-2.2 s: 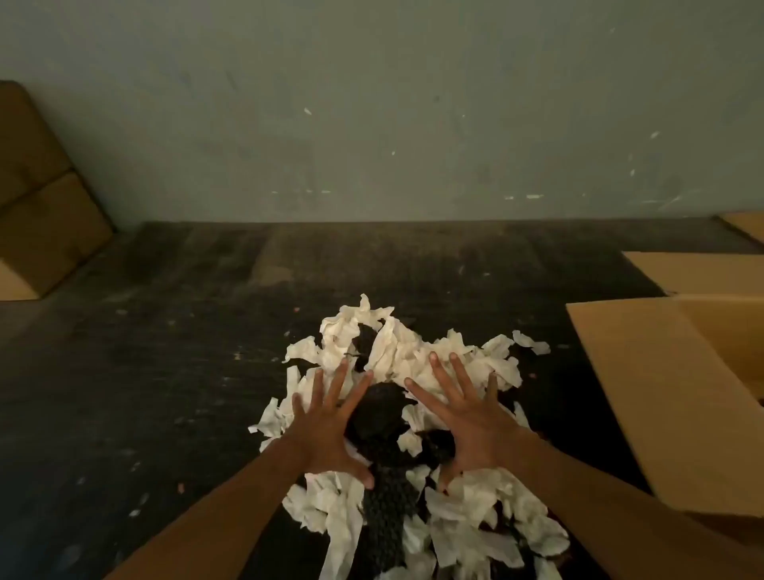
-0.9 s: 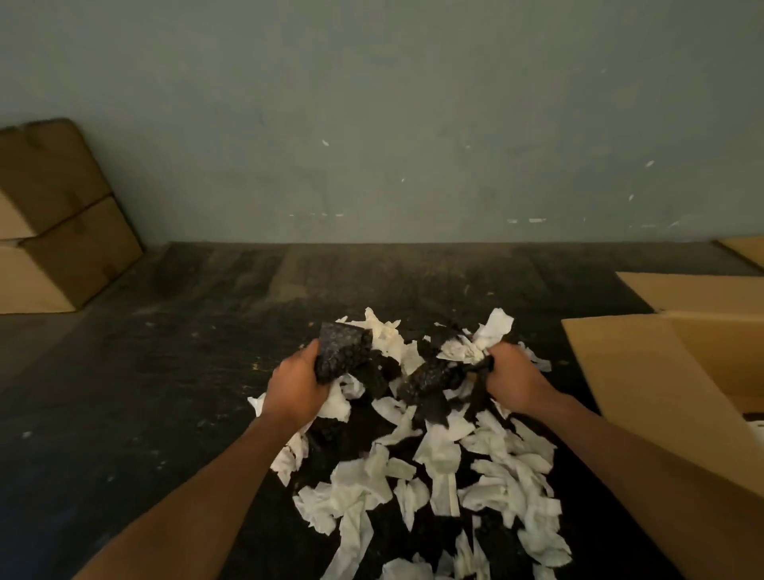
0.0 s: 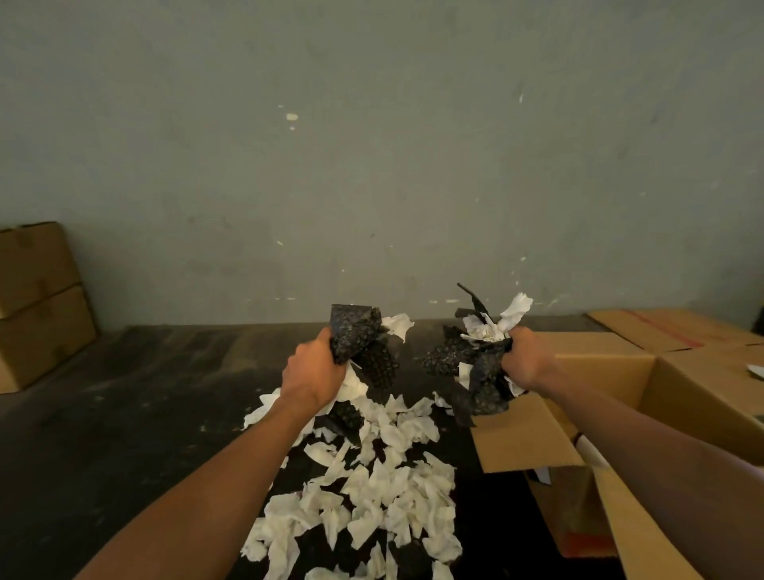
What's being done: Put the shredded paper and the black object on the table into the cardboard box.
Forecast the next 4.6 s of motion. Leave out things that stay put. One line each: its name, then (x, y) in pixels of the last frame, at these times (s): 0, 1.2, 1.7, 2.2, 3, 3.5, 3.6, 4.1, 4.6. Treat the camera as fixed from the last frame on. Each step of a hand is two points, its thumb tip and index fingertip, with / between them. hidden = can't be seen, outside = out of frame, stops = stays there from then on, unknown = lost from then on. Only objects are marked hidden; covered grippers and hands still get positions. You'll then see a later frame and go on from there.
black bubble wrap piece: (359, 337) (600, 409) (559, 441) (556, 419) (550, 425) stops
bunch of black wrap and paper: (483, 353) (648, 407) (639, 431) (623, 423) (648, 420) (637, 424) (636, 423) (637, 427) (641, 442)
left hand: (350, 350)/(338, 338) (630, 428)/(560, 394) (592, 466)/(576, 471) (570, 427)/(548, 415) (607, 490)/(591, 497) (628, 476)/(563, 441) (620, 475)/(563, 435) (581, 442)/(566, 441) (550, 376)/(535, 352)
right hand: (508, 354)/(499, 347) (666, 421)/(635, 387) (675, 459)/(639, 439) (630, 420)/(614, 405) (691, 477)/(670, 486) (679, 475)/(635, 448) (672, 467)/(627, 434) (652, 430)/(633, 420) (595, 381)/(585, 359)

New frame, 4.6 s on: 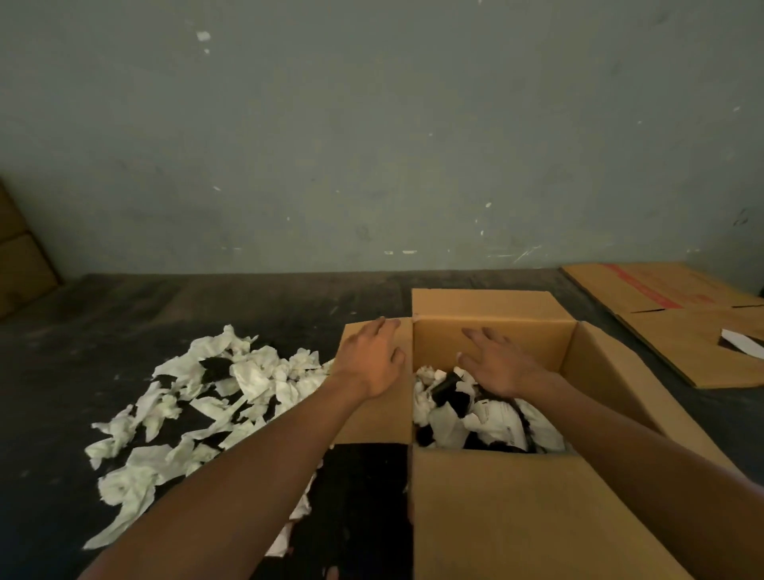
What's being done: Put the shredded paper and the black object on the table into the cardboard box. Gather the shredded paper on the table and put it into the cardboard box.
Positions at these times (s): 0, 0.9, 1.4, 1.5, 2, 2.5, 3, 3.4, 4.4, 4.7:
handful of shredded white paper: (197, 377) (197, 377) (197, 377) (197, 377) (181, 411) (199, 416) (184, 402) (202, 385) (185, 420) (203, 418)
handful of shredded white paper: (272, 385) (272, 385) (272, 385) (272, 385) (251, 403) (256, 417) (267, 408) (267, 392) (231, 420) (243, 419)
left hand: (400, 345)/(397, 316) outside/(50, 548) (159, 543)/(126, 474) (170, 520)/(140, 458) (138, 411)/(124, 386) (171, 401)/(171, 393) (168, 350)/(161, 345) (211, 343)/(218, 340) (150, 483)/(181, 397) (183, 451)/(209, 389)
right hand: (457, 352)/(464, 325) (223, 568)/(273, 502) (221, 486)/(257, 441) (213, 475)/(243, 435) (270, 366)/(292, 358) (254, 385)/(270, 386) (303, 338)/(324, 337) (280, 339)/(294, 343) (207, 466)/(223, 387) (211, 445)/(226, 401)

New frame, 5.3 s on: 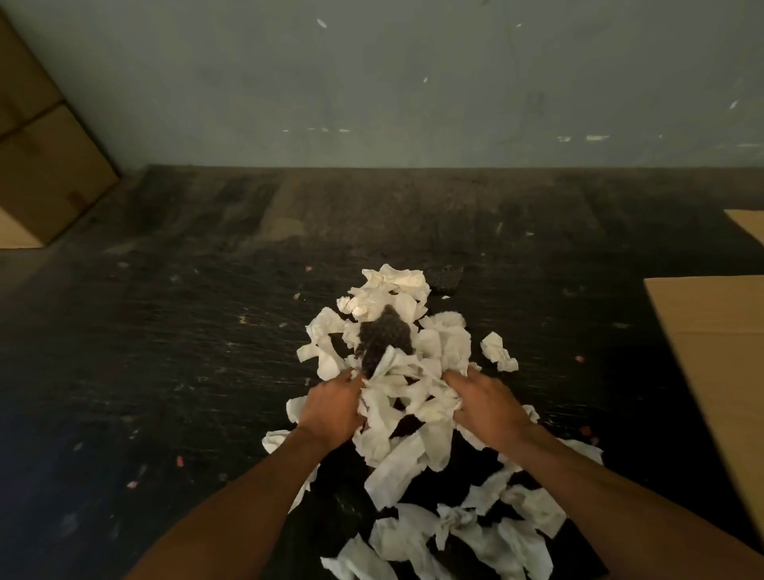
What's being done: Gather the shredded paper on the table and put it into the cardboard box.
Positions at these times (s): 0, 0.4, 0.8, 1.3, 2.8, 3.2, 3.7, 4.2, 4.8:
handful of shredded white paper: (380, 389) (341, 363) (318, 346) outside outside outside outside outside outside
handful of shredded white paper: (433, 395) (479, 356) (581, 332) hidden outside outside outside outside outside
left hand: (368, 401)/(368, 375) (339, 380)/(327, 359) (324, 369)/(311, 348) outside/(475, 530) outside outside outside outside outside
right hand: (455, 405)/(442, 375) (480, 372)/(482, 329) (562, 345)/(563, 300) outside outside outside outside outside outside

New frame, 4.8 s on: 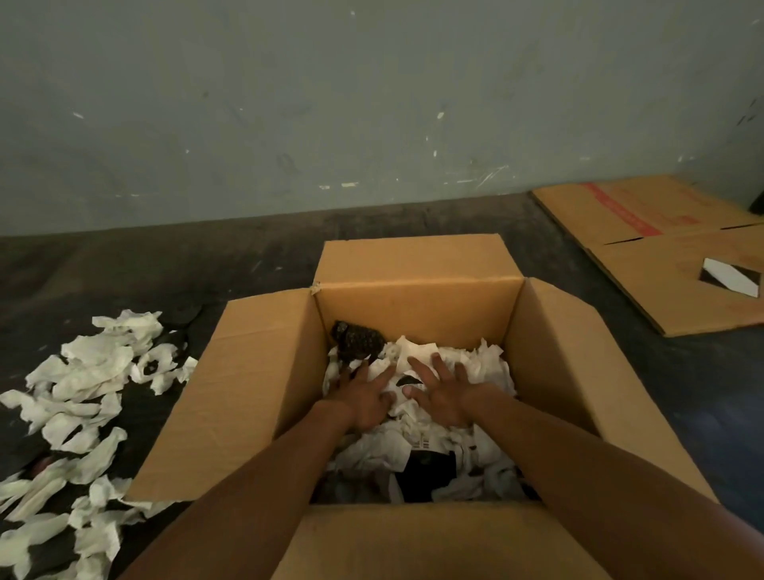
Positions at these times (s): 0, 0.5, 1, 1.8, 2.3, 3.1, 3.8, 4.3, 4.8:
handful of shredded white paper: (380, 395) (379, 392) (378, 395) (381, 390) (356, 418) (356, 418) hidden hidden hidden
handful of shredded white paper: (460, 395) (472, 394) (464, 398) (459, 391) (446, 417) (446, 417) hidden hidden hidden
handful of paper with black wrap: (84, 377) (84, 377) (84, 377) (84, 377) (84, 377) (84, 377) (84, 377) (61, 405) (96, 396)
handful of shredded white paper: (78, 496) (78, 496) (78, 496) (78, 496) (78, 496) (78, 496) (78, 496) (50, 441) (126, 433)
left hand: (394, 392)/(392, 361) (394, 473)/(419, 389) (375, 485)/(403, 484) (390, 471)/(400, 390) (347, 369)/(351, 329) outside outside outside outside
right hand: (414, 394)/(408, 369) (472, 456)/(459, 402) (455, 494)/(433, 490) (432, 455)/(418, 387) (388, 343)/(402, 305) outside outside/(65, 529) outside/(22, 438) (128, 441)/(166, 416)

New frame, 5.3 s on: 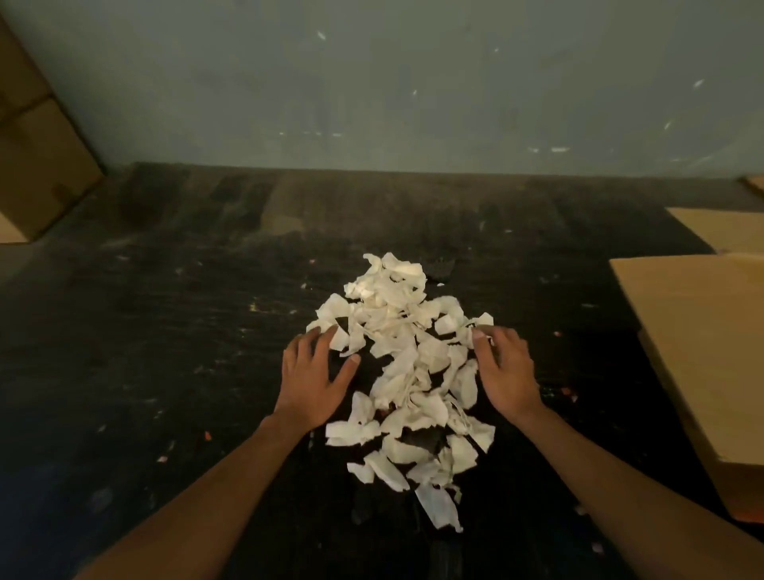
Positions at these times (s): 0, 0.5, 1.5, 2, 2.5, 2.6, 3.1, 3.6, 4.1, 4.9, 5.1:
handful of paper with black wrap: (376, 329) (375, 324) (372, 386) (376, 390) (379, 400) (376, 396) (391, 420) (390, 424) (385, 367) (398, 259) (448, 237)
handful of shredded white paper: (439, 371) (435, 344) (445, 396) (445, 396) (445, 396) (445, 396) (441, 415) (429, 411) (437, 387) (614, 302) (727, 291)
left hand: (356, 355)/(334, 325) (383, 272)/(366, 257) (376, 388)/(358, 343) (373, 385)/(356, 345) (362, 393)/(343, 338) (353, 383)/(331, 330) (400, 479)/(401, 371) (381, 422)/(380, 395) (372, 384)/(373, 358) (378, 304)/(373, 289) (446, 283)/(436, 269)
right hand: (478, 332)/(471, 331) (421, 252)/(425, 243) (403, 291)/(406, 277) (369, 294)/(368, 274) (459, 299)/(454, 313) (498, 292)/(485, 300) (442, 460)/(419, 367) (430, 439)/(420, 402) (422, 386)/(416, 370) (639, 345)/(634, 333) outside

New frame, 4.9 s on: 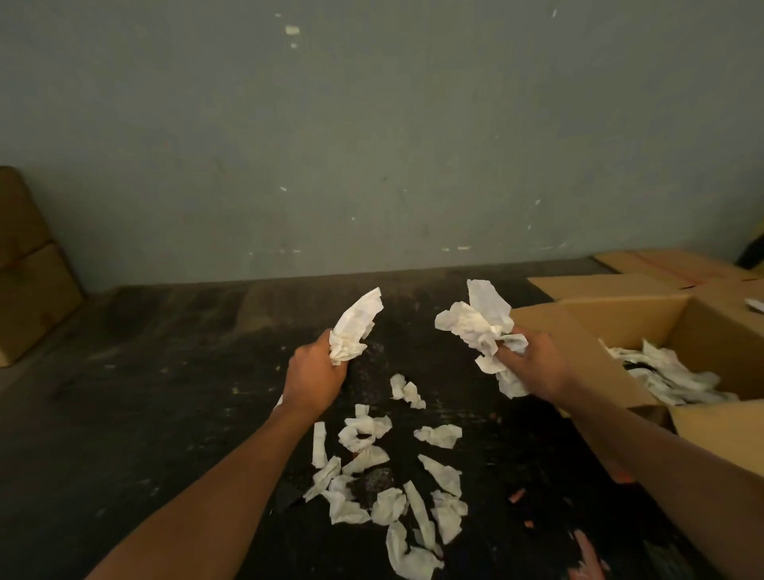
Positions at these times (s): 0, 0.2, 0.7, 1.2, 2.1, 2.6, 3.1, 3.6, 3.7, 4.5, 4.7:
handful of paper with black wrap: (355, 329) (397, 307) (575, 266) (692, 268) (637, 357) (617, 368) (650, 355) (641, 367) (641, 364) (734, 386) (734, 386)
handful of shredded white paper: (485, 330) (535, 313) (668, 285) (709, 303) (656, 355) (642, 362) (694, 364) (680, 376) (684, 371) outside outside
left hand: (343, 347)/(339, 340) (382, 326)/(376, 321) (539, 282)/(527, 281) (664, 281)/(653, 291) (691, 415)/(633, 363) (680, 421)/(620, 373) (693, 420)/(666, 359) (680, 430)/(663, 380) (683, 428)/(665, 379) (611, 352)/(579, 315) (538, 413)/(497, 370)
right hand: (490, 345)/(491, 341) (544, 328)/(545, 329) (683, 302)/(675, 299) (729, 314)/(720, 311) (650, 363)/(632, 349) (645, 379)/(623, 364) (719, 398)/(681, 366) (717, 418)/(681, 396) (720, 414)/(685, 393) (661, 336)/(644, 303) (611, 390)/(593, 348)

